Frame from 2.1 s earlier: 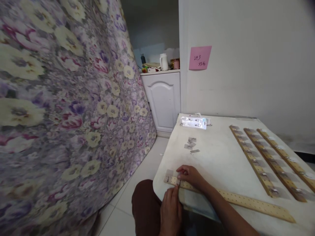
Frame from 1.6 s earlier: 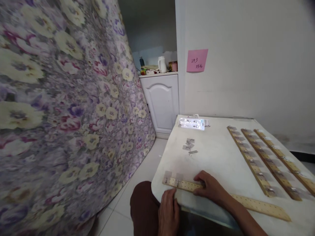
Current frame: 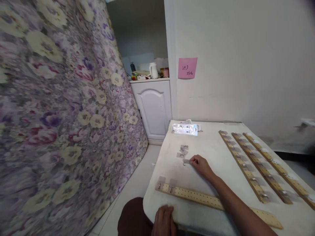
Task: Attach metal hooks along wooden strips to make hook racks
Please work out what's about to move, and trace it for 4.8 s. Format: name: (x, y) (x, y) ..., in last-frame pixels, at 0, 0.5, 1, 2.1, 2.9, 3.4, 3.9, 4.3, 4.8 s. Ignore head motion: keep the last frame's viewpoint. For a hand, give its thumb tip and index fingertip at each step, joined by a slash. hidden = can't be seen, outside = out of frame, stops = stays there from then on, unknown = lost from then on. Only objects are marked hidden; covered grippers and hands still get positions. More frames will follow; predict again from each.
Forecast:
metal hook with clear pad: (186, 162) (197, 184) (192, 200) (184, 192) stops
right hand: (192, 162)/(191, 163) (200, 176)/(198, 179) (191, 190)/(192, 193) (184, 184)/(185, 188) (185, 185)/(185, 188) (185, 185)/(186, 188) (186, 185)/(186, 188) (185, 185)/(184, 186) (185, 189)/(183, 184)

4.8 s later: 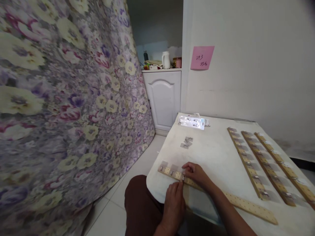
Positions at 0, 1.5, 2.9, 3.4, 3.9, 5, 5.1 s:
metal hook with clear pad: (184, 146) (184, 146) (184, 144) (184, 145) (198, 165) (200, 193) (200, 194)
right hand: (184, 174)/(183, 170) (183, 173)/(183, 169) (191, 148)/(189, 147) (188, 146)/(187, 147) (203, 165)/(203, 168) (204, 193)/(200, 185) (205, 198)/(200, 182)

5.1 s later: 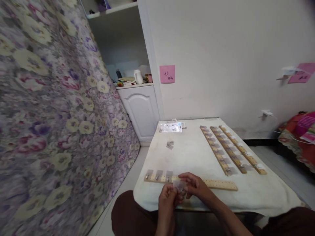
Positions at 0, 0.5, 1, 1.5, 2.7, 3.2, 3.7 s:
metal hook with clear pad: (180, 187) (184, 190) (184, 184) (181, 179) stops
left hand: (178, 187)/(176, 190) (183, 192)/(180, 195) (186, 195)/(184, 196) (179, 196)/(181, 190) (177, 201)/(180, 183) stops
right hand: (184, 189)/(179, 178) (184, 185)/(184, 184) (184, 177)/(183, 178) (180, 173)/(179, 175) stops

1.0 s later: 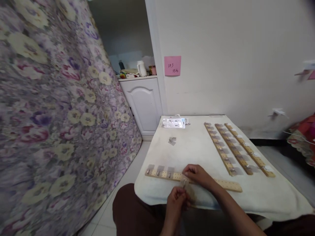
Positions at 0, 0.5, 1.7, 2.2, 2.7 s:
metal hook with clear pad: (185, 182) (182, 177) stops
left hand: (187, 193)/(184, 194) (179, 193)/(182, 188) (177, 197)/(181, 180) stops
right hand: (185, 174)/(184, 176) (181, 170)/(180, 172) stops

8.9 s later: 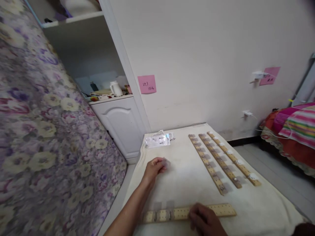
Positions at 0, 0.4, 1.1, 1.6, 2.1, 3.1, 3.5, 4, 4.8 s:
metal hook with clear pad: (166, 165) (188, 210) outside outside outside (189, 214) stops
left hand: (166, 162)/(166, 162) (186, 206)/(187, 205) outside outside outside outside/(190, 229) outside/(188, 224) outside/(187, 221) outside/(187, 220)
right hand: (190, 207)/(188, 214) (193, 205)/(194, 208) (191, 232)/(192, 235) (193, 233)/outside (195, 232)/(199, 235) (183, 204)/(182, 207) stops

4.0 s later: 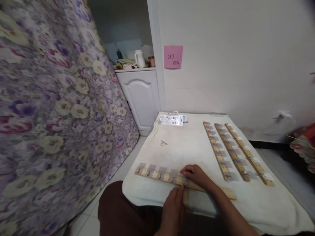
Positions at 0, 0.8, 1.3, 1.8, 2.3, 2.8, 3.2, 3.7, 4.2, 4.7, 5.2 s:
metal hook with clear pad: (186, 180) (185, 181) (185, 180) (184, 180) (184, 180) (185, 179) (184, 178) (184, 179) (185, 179) (185, 180) (192, 181)
right hand: (184, 173)/(181, 174) (184, 173)/(181, 174) (184, 173)/(181, 172) (184, 178)/(181, 173) (184, 177)/(181, 172) (185, 175)/(181, 172) (185, 175)/(181, 171) (185, 175)/(182, 171) (185, 176)/(182, 172) (185, 176)/(183, 173) (191, 175)/(188, 174)

